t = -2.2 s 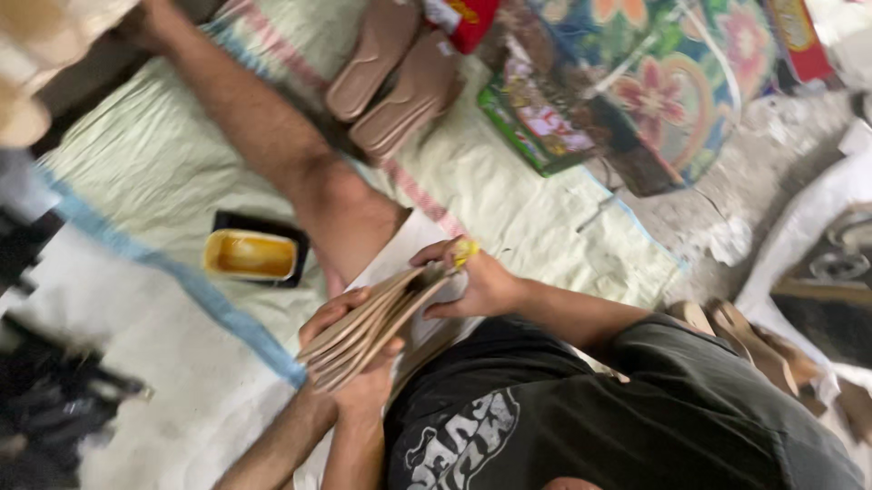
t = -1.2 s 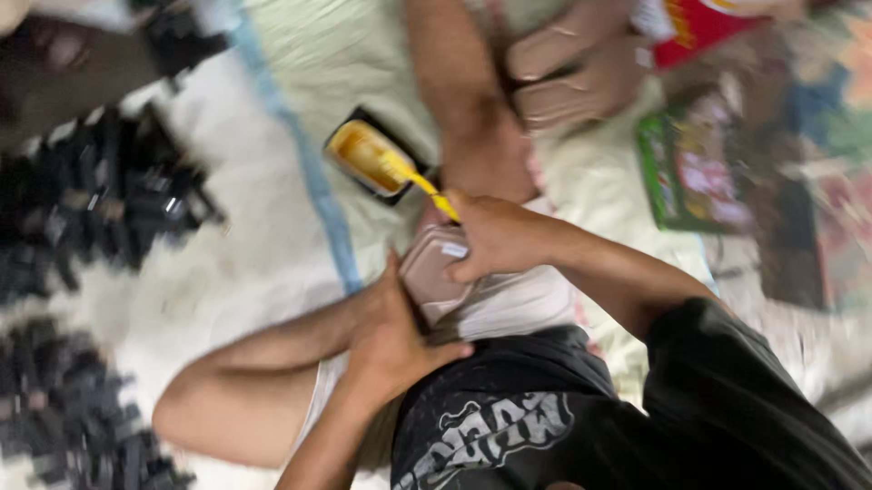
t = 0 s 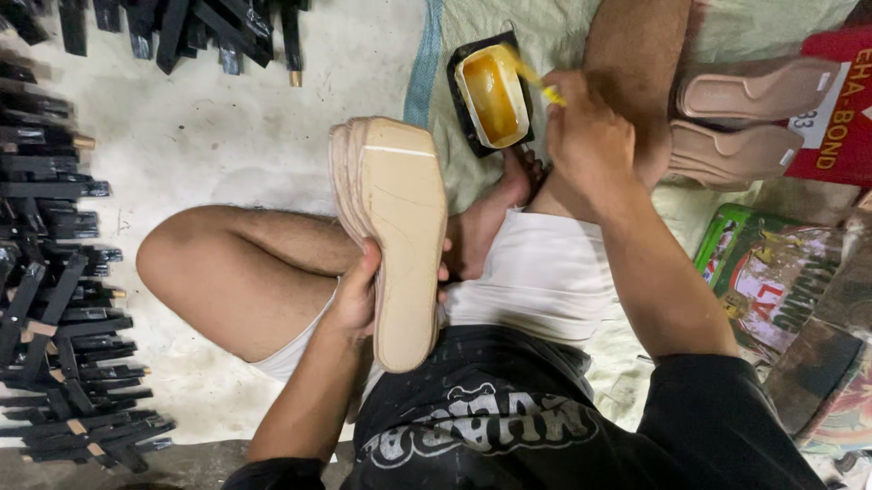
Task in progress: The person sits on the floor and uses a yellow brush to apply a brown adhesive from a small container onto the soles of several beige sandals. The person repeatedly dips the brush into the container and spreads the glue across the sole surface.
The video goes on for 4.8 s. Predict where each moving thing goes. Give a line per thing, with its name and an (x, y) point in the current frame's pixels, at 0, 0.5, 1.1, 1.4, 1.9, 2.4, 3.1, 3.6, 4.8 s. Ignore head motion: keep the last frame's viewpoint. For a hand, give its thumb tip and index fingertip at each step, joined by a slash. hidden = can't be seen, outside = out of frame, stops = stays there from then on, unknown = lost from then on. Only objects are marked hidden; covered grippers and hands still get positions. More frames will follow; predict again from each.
yellow glue brush: (548, 91) (524, 129) (645, 159) (515, 184) (491, 186) (475, 236) (541, 204) (557, 110) (467, 212)
stack of beige sandal soles: (395, 238) (401, 233) (388, 219) (431, 236) (434, 244) (412, 218) (297, 200) (434, 262) (426, 221)
beige sandal sole: (406, 242) (414, 237) (399, 227) (447, 240) (452, 246) (431, 220) (310, 194) (438, 273) (441, 222)
left hand: (364, 242)/(439, 239) (371, 235)/(441, 230) (360, 225)/(427, 219) (412, 250)/(457, 233) (419, 259)/(465, 249) (393, 237)/(446, 225) (298, 236)/(352, 155) (337, 231)/(458, 253) (402, 255)/(434, 214)
right hand: (547, 100)/(549, 75) (537, 144)/(528, 129) (641, 195)/(630, 164) (538, 200)/(534, 172) (512, 195)/(503, 177) (507, 231)/(489, 219) (512, 279)/(485, 203) (538, 199)/(497, 148) (492, 223)/(481, 205)

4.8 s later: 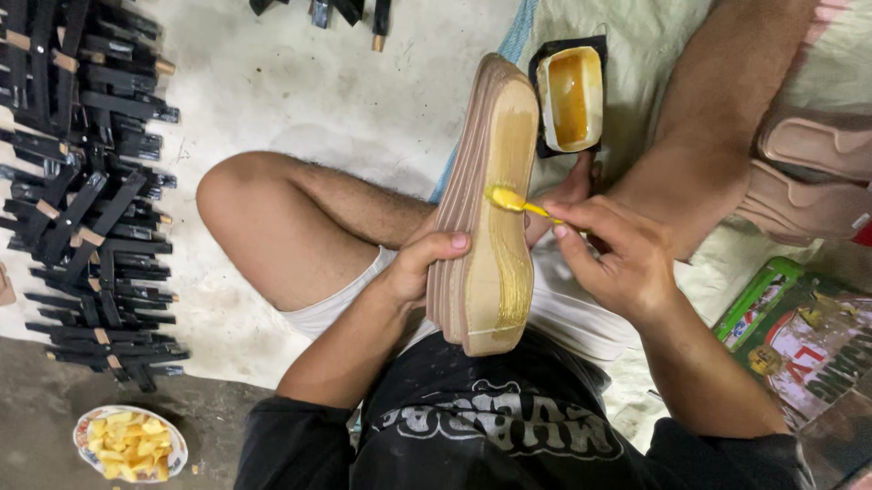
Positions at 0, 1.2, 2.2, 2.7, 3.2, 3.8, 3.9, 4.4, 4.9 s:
yellow glue brush: (537, 210) (693, 160) outside hidden hidden (617, 45) (607, 72) (654, 37) (611, 98)
stack of beige sandal soles: (488, 211) (491, 227) outside outside outside (505, 248) (513, 262) (497, 247) (465, 147)
beige sandal sole: (503, 215) (503, 232) outside hidden hidden hidden hidden hidden hidden
beige sandal sole: hidden hidden outside outside outside (513, 252) (519, 265) (503, 250) (472, 149)
left hand: (460, 240)/(494, 206) (449, 224)/(507, 216) (219, 0)/outside outside outside (469, 239)/(540, 252) (469, 256)/(540, 262) (463, 229)/(527, 249) (443, 126)/(486, 139)
right hand: (560, 226)/(554, 206) (624, 204)/(635, 162) outside unknown

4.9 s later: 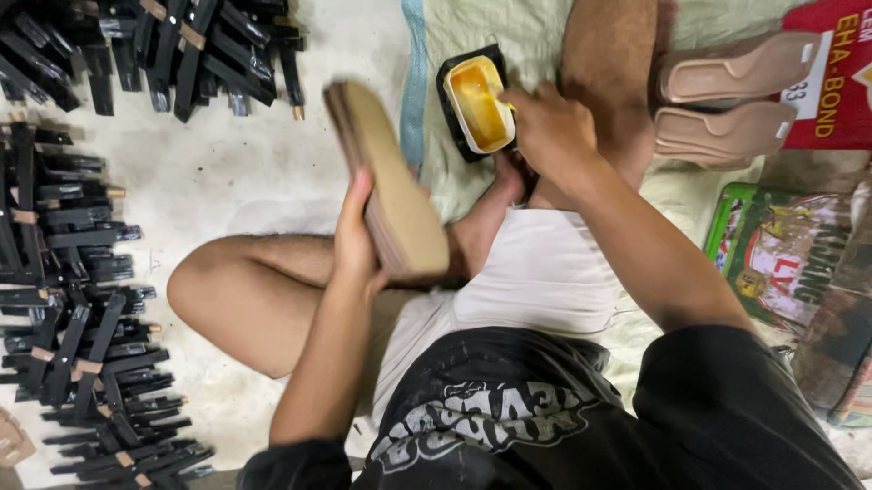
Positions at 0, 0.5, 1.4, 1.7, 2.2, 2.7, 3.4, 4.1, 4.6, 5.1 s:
yellow glue brush: (504, 101) (515, 127) (504, 174) (500, 142) (480, 216) (466, 269) (549, 142) (485, 146) (457, 157) (461, 207)
stack of beige sandal soles: (388, 184) (395, 159) (426, 212) (438, 228) (429, 204) (412, 198) (384, 264) (413, 208) (426, 216) (409, 199)
beige sandal sole: (395, 184) (401, 159) (436, 211) (449, 229) (442, 203) (424, 197) (388, 269) (426, 208) (438, 216) (422, 197)
left hand: (359, 173)/(407, 170) (361, 157)/(412, 148) (388, 226)/(457, 215) (405, 247)/(455, 212) (406, 229)/(444, 195) (387, 203)/(445, 189) (326, 233)/(422, 210) (376, 229)/(450, 214) (396, 238)/(453, 207) (379, 218)/(443, 196)
right hand: (514, 111)/(498, 92) (530, 147)/(519, 129) (525, 182)/(521, 163) (513, 155)/(512, 141) (494, 217)/(490, 205) (491, 259)/(480, 255) (517, 194)/(491, 164) (515, 162)/(508, 141) (487, 159)/(471, 143) (488, 201)/(469, 192)

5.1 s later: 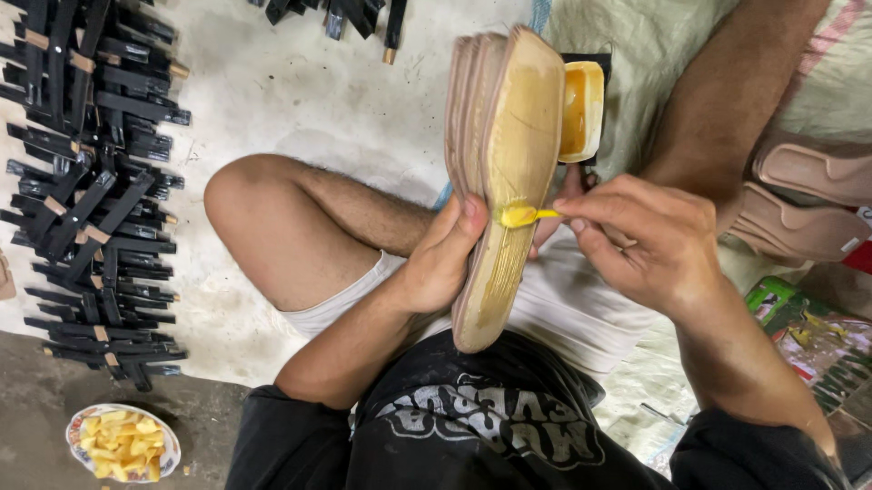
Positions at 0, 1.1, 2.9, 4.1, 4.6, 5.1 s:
yellow glue brush: (548, 214) (600, 164) hidden (612, 145) (785, 212) (581, 177)
stack of beige sandal soles: (501, 188) (335, 126) outside (433, 65) (431, 93) (511, 212)
beige sandal sole: (515, 191) (377, 96) hidden hidden hidden hidden
beige sandal sole: hidden hidden hidden (443, 66) (441, 93) (520, 216)
left hand: (471, 197)/(530, 196) (427, 201)/(467, 105) outside (436, 77)/(442, 57) (415, 80)/(456, 82) (492, 212)/(535, 214)
right hand: (577, 217)/(564, 202) (542, 189)/(535, 170) unknown

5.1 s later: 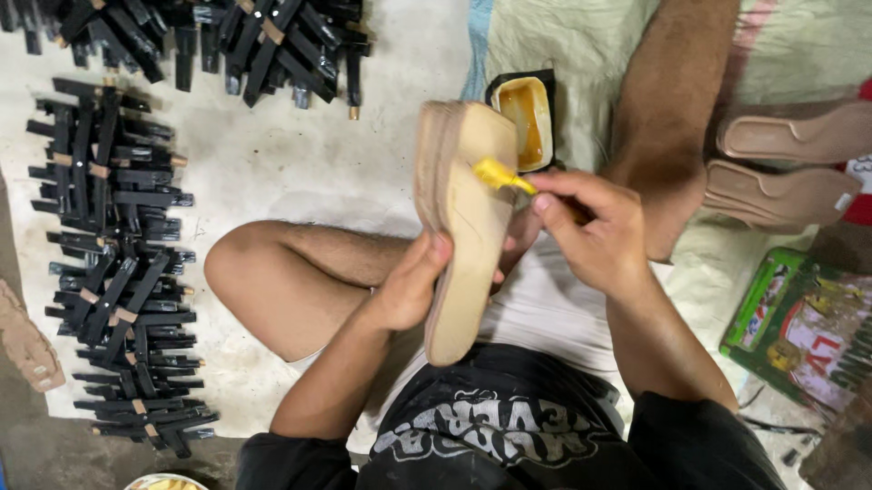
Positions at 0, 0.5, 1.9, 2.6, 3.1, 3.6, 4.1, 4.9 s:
yellow glue brush: (523, 185) (518, 203) (614, 187) (513, 197) (502, 210) (481, 280) (612, 164) outside
stack of beige sandal soles: (463, 229) (471, 245) (414, 285) (459, 232) (456, 222) (439, 209) (450, 260) (318, 127)
beige sandal sole: (473, 231) (482, 247) (416, 285) (468, 234) (465, 223) (448, 209) (454, 266) outside
left hand: (440, 233)/(492, 227) (439, 242)/(499, 235) (334, 234)/(441, 187) (429, 251)/(456, 192) (442, 247)/(440, 172) (410, 218)/(412, 162) (405, 247)/(475, 226) (287, 100)/(292, 55)
right hand: (538, 199)/(534, 181) (534, 208)/(528, 192) (555, 238)/(541, 182) (533, 207)/(530, 188) (520, 220)/(513, 205) (506, 274)/(491, 267) (561, 196)/(559, 169) outside

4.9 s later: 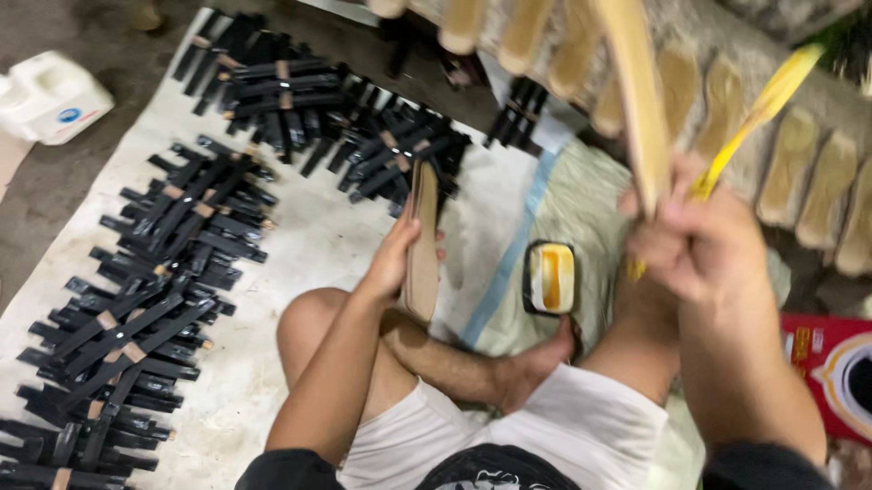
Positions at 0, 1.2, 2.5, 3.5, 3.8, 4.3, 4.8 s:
yellow glue brush: (725, 152) hidden (658, 367) (556, 332) (537, 362) (626, 350) (594, 339)
stack of beige sandal soles: (422, 242) (406, 241) (476, 265) (525, 342) (518, 327) (505, 339) (470, 328)
left hand: (417, 218)/(419, 192) (399, 244)/(410, 216) (461, 240)/(488, 254) (504, 340)/(525, 335) (497, 329)/(517, 321) (480, 319)/(521, 345) (442, 319)/(502, 302)

